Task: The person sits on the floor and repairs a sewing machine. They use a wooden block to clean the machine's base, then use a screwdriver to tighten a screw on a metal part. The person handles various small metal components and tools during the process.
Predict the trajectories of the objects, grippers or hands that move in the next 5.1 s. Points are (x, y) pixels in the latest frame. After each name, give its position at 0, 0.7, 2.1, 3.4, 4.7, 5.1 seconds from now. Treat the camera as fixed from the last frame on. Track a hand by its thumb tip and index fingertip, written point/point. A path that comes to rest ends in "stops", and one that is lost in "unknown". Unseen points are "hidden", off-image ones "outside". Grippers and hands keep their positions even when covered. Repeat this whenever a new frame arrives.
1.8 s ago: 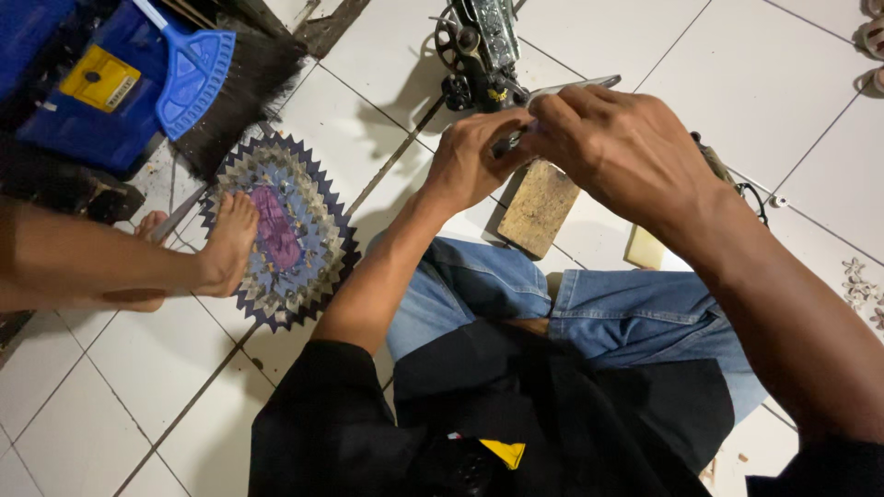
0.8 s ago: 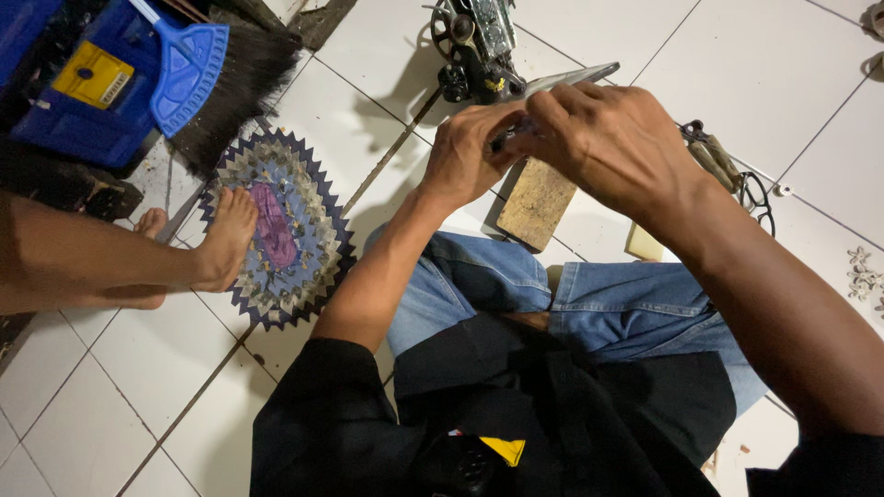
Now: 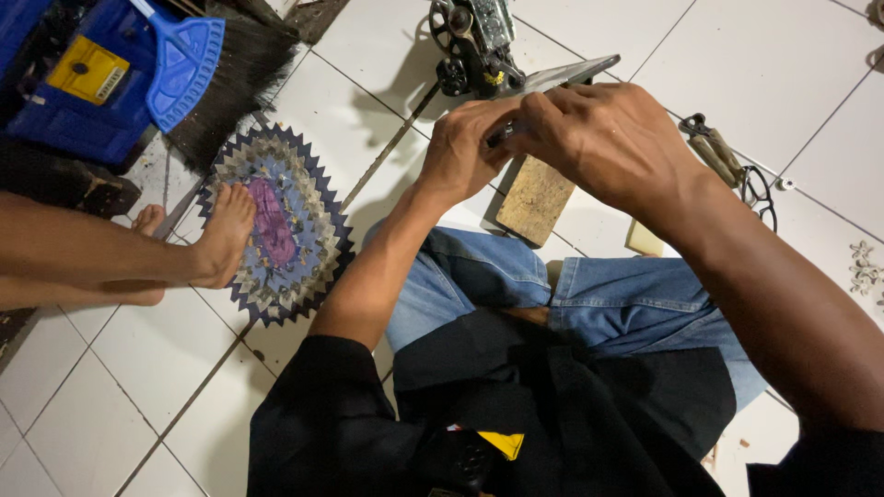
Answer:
red-handled screwdriver: (514, 128) (525, 125) (513, 127) (511, 130) (566, 139) (580, 147)
left hand: (521, 143)/(528, 98) (522, 145)/(521, 108) (523, 143)/(526, 103) (529, 140)/(534, 107) (515, 179)/(504, 156) (527, 143)/(530, 142)
right hand: (525, 142)/(531, 117) (514, 145)/(530, 107) (514, 144)/(531, 116) (523, 143)/(537, 114) (563, 148)/(569, 123) (591, 166)/(591, 142)

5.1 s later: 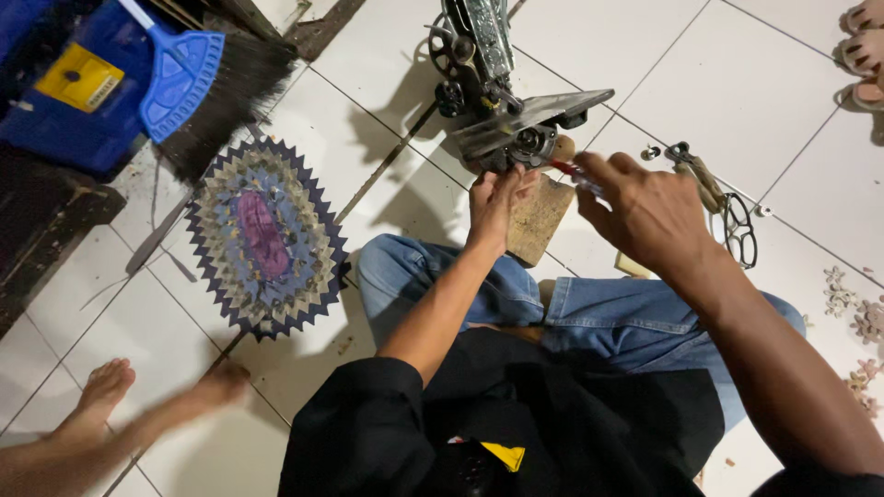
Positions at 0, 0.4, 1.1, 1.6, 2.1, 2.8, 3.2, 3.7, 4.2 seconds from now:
red-handled screwdriver: (573, 173) (550, 169) (544, 163) (545, 166) hidden hidden hidden hidden hidden
left hand: (521, 166)/(523, 164) (523, 167)/(524, 164) (526, 167)/(533, 166) (526, 167)/(530, 163) (532, 159)/(538, 165) (534, 163)/(545, 164) (529, 165)/(540, 171) (529, 162)/(536, 174) (533, 169)/(528, 186)
right hand: (583, 191)/(583, 168) (569, 188)/(553, 162) (585, 175)/(557, 141) (573, 179)/(560, 158) (563, 175)/(572, 158) (589, 158)/(555, 145) (575, 168)/(552, 148) (564, 169)/(578, 162) (558, 178)/(571, 184)

